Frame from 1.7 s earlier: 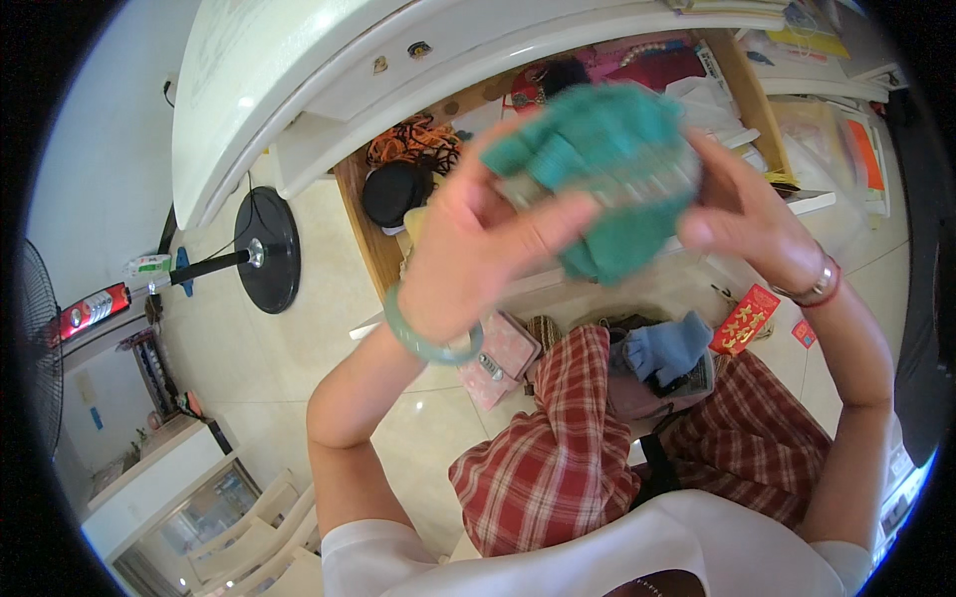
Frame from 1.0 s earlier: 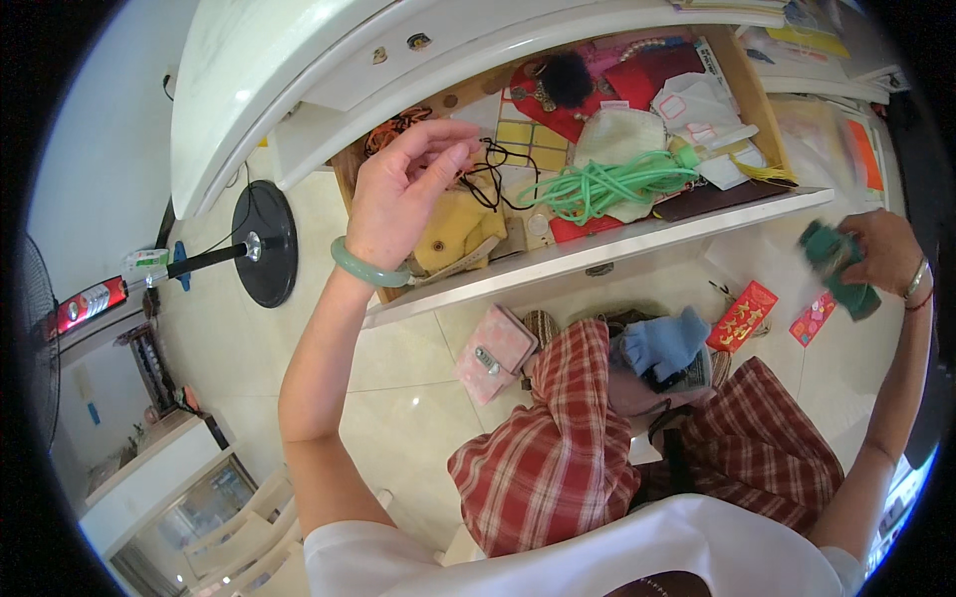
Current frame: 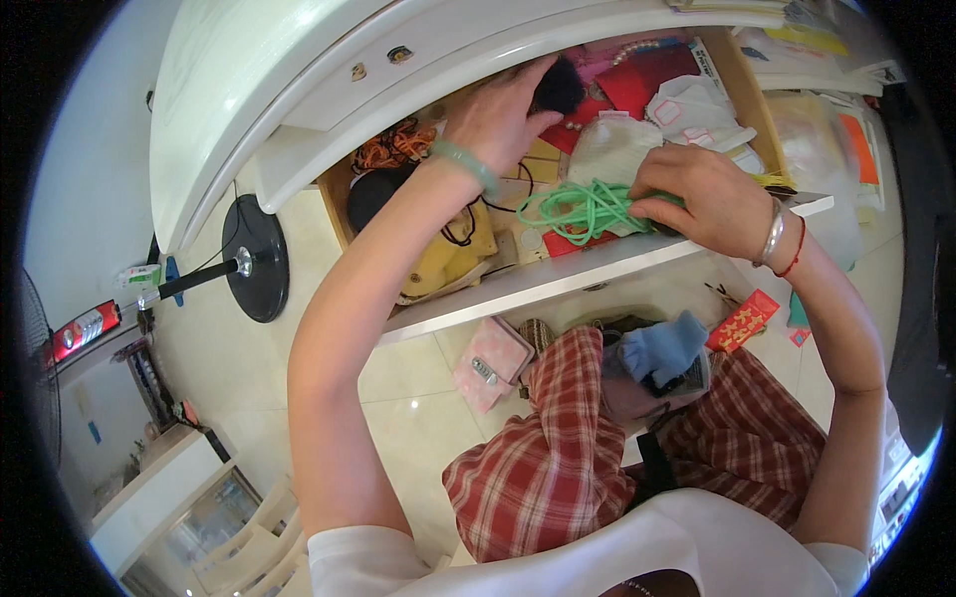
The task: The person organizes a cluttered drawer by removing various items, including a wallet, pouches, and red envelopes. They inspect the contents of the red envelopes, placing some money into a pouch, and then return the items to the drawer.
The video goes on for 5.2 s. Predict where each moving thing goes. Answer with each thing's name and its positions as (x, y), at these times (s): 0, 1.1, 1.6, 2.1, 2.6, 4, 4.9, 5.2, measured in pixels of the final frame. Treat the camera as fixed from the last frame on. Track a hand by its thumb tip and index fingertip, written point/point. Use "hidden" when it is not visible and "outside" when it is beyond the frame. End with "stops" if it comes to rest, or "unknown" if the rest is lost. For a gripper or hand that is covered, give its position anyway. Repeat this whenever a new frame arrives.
large red envelope with gold emblem: (575, 122) (543, 149) (511, 131) (555, 170) (599, 119) (599, 161) (592, 265) (590, 242)
yellow label sticker sheet: (538, 158) hidden (482, 100) (515, 94) (578, 109) stops
green jump rope: (590, 209) (596, 210) (600, 221) (629, 166) stops
black fur pom-pom: (557, 87) (521, 208) stops
left hand: (546, 118)/(546, 76) (519, 144)/(515, 108) (454, 134)/(440, 121) (472, 148)/(441, 121) (471, 135)/(415, 82) (584, 191)/(618, 70) (588, 321)/(634, 189) (580, 286)/(621, 155)
right hand: (642, 211)/(651, 201) (638, 208)/(654, 198) (641, 200)/(651, 186) (659, 162)/(652, 108) (719, 146)/(709, 118) (696, 254)/(693, 189) (674, 299)/(653, 282) (653, 282)/(622, 257)

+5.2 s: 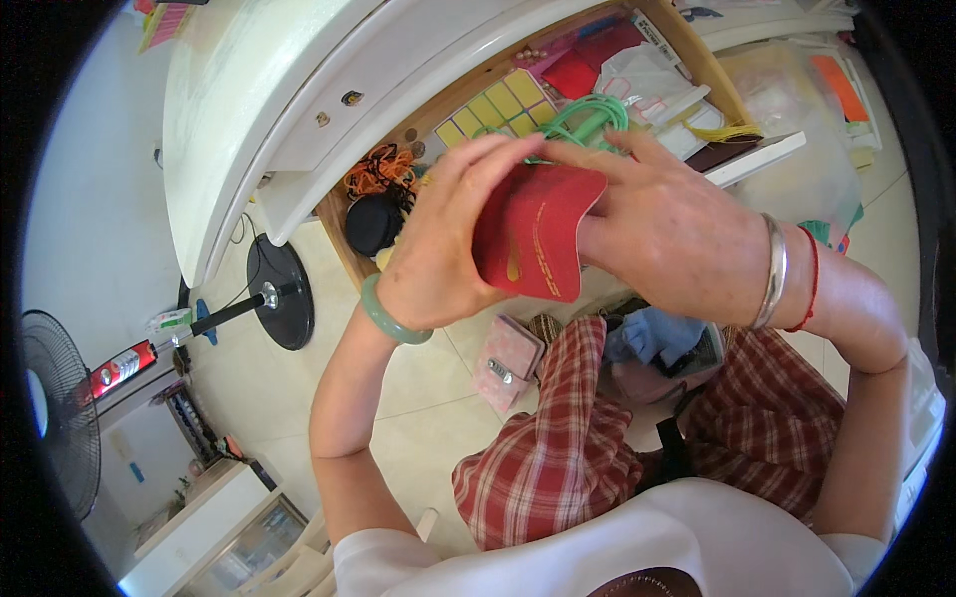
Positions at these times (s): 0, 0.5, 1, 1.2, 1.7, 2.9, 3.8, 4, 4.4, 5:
large red envelope with gold emblem: (535, 228) (505, 198) (475, 270) (494, 272) (470, 269) (503, 195) (424, 160) (417, 155) (452, 220) (482, 180)
left hand: (540, 271)/(540, 143) (521, 276)/(482, 149) (500, 220)/(485, 164) (509, 234)/(489, 163) (496, 222)/(482, 162) (413, 237)/(448, 115) (440, 230)/(407, 150) (447, 234)/(438, 166) (477, 254)/(446, 144) (505, 301)/(496, 171)
right hand: (601, 255)/(560, 236) (566, 261)/(527, 210) (685, 212)/(653, 195) (645, 247)/(619, 228) (639, 255)/(616, 225) (612, 176)/(565, 190) (639, 133)/(622, 132) (627, 138)/(601, 130) (650, 117)/(627, 87) (607, 121)/(564, 107)

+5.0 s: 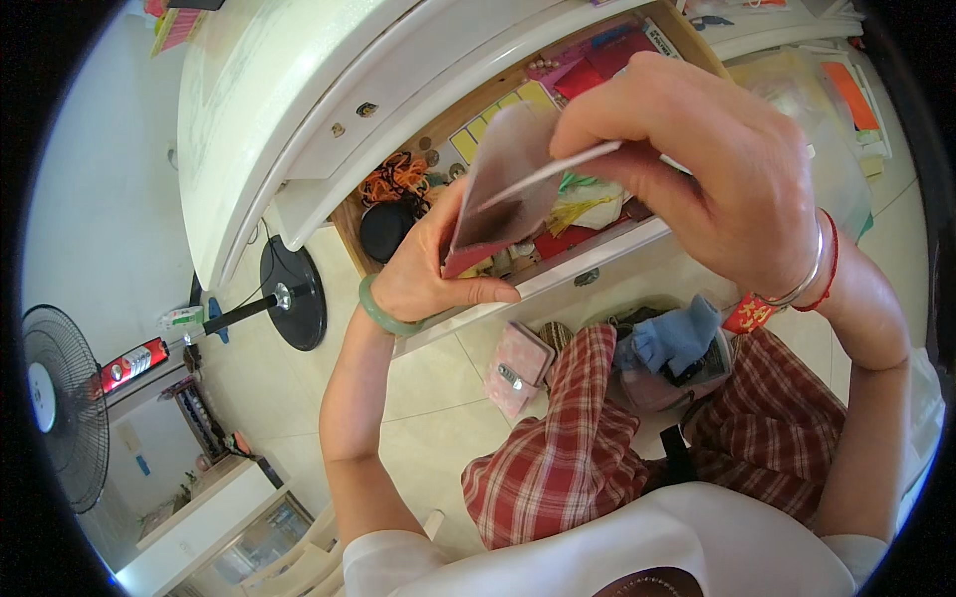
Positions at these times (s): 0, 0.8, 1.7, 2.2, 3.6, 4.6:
large red envelope with gold emblem: (497, 191) (509, 172) (598, 168) (565, 160) (403, 189) (454, 152)
small bright red envelope: (750, 312) (750, 312) (750, 312) (750, 312) (750, 312) (751, 273)
yellow label sticker sheet: (485, 125) (485, 125) (485, 125) hidden (513, 250) (506, 195)
left hand: (517, 308)/(512, 181) (531, 323)/(564, 210) (601, 226)/(605, 188) (534, 107)/(570, 102) (489, 129)/(505, 90) (757, 290)/(791, 233)
right hand: (615, 143)/(573, 132) (612, 86)/(566, 82) (681, 174)/(665, 86) (672, 125)/(601, 108) (615, 283)/(572, 247) (794, 282)/(798, 270)

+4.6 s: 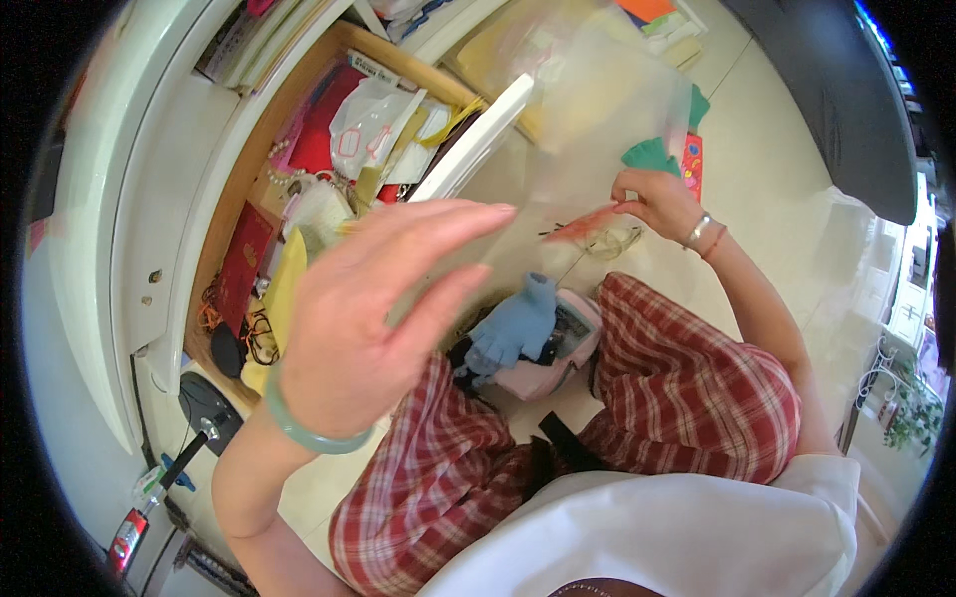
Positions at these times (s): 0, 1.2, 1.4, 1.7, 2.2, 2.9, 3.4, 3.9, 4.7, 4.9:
small bright red envelope: (583, 224) (529, 255) (529, 255) (523, 285) (512, 294) (530, 242) (539, 292) (535, 273) (536, 257) (526, 262)
left hand: (468, 285)/(482, 201) (537, 251)/(519, 214) (538, 257)/(526, 223) (547, 257)/(537, 218) (529, 246)/(524, 241) (557, 276)/(529, 163) (581, 331)/(585, 238) (534, 304)/(574, 263) (537, 283)/(561, 183) (547, 293)/(564, 188)
right hand: (627, 211)/(625, 198) (570, 220)/(564, 167) (552, 239)/(549, 177) (547, 238)/(546, 182) (537, 273)/(536, 230) (580, 229)/(580, 219) (602, 229)/(607, 216) (584, 228)/(599, 209) (579, 286)/(576, 262) (569, 285)/(563, 265)

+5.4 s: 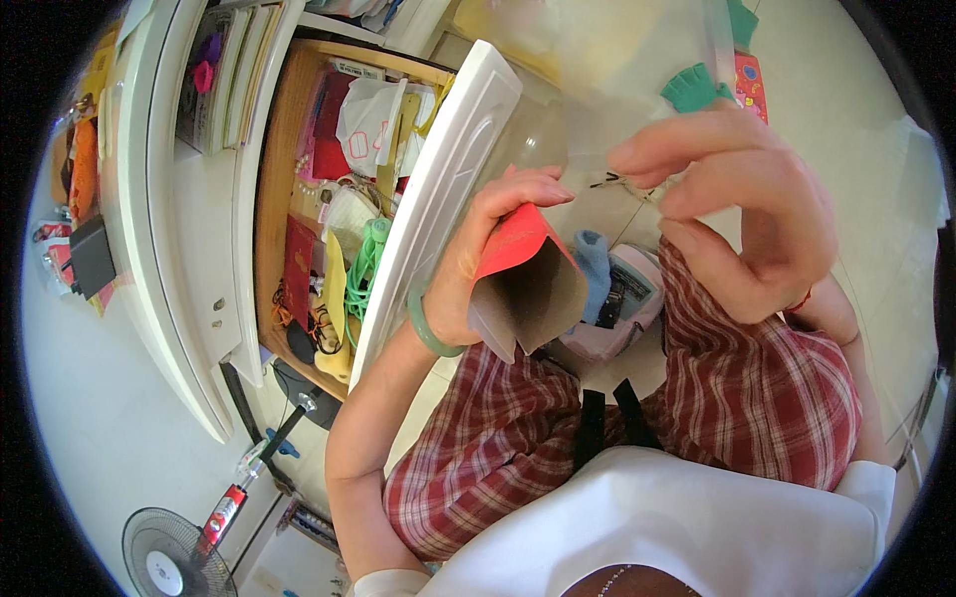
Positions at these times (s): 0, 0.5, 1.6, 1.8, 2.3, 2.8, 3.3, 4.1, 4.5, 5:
small bright red envelope: (523, 276) (607, 259) (706, 231) stops
long dark red envelope: (329, 149) (329, 149) (329, 149) (329, 149) (321, 191) (235, 213) (386, 318) (408, 324) (406, 305) (426, 311)
yellow label sticker sheet: (335, 287) (335, 287) (339, 289) (342, 281) (341, 287) (317, 280) (295, 274) stops
left hand: (564, 319)/(550, 192) (612, 331)/(600, 201) (319, 287)/(306, 270) (339, 293)/(322, 272) (332, 286)/(307, 259) (267, 297)/(228, 257) (335, 323)/(392, 266) (475, 333)/(529, 287) (523, 340)/(520, 255) (527, 349)/(469, 208)
right hand: (672, 230)/(663, 202) (608, 296)/(557, 206) (370, 160)/(357, 156) (344, 146)/(312, 152) (338, 150)/(316, 168) (234, 111)/(226, 93) (453, 209)/(430, 158) (493, 196)/(468, 189) (472, 223)/(421, 225) (505, 303)/(470, 298)

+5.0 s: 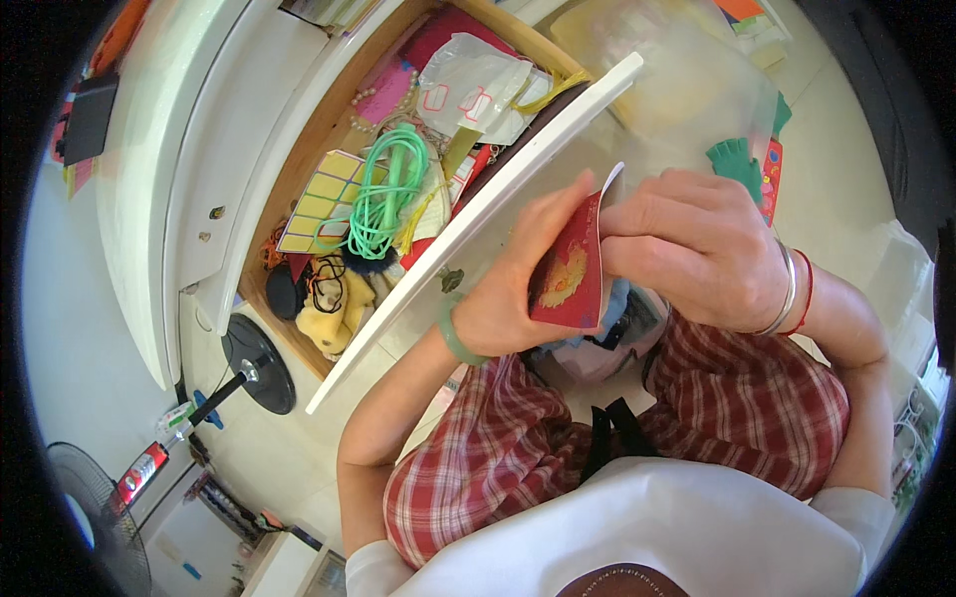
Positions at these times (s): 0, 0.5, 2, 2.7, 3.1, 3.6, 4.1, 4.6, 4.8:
large red envelope with gold emblem: (297, 264) (297, 264) (297, 264) (297, 264) (321, 219) (300, 257) (228, 324) (236, 317) (227, 302)
long dark red envelope: (575, 257) (573, 262) (762, 146) (738, 238) stops
yellow label sticker sheet: (324, 204) (324, 204) (324, 204) (348, 229) (329, 171) (343, 178) (367, 189) (365, 193) (363, 198)
left hand: (599, 337)/(586, 184) (583, 333)/(560, 173) (453, 264)/(460, 232) (336, 277)/(333, 252) (315, 239)/(299, 200) (299, 298)/(297, 253) (236, 348)/(225, 320) (214, 324)/(210, 294) (204, 314)/(197, 282)
right hand: (632, 275)/(616, 257) (626, 313)/(600, 295) (781, 170)/(780, 170) (747, 105)/(746, 95) (472, 109)/(467, 95) (368, 137)/(351, 135) (376, 162)/(394, 157) (390, 164)/(396, 161) (384, 165)/(391, 162)

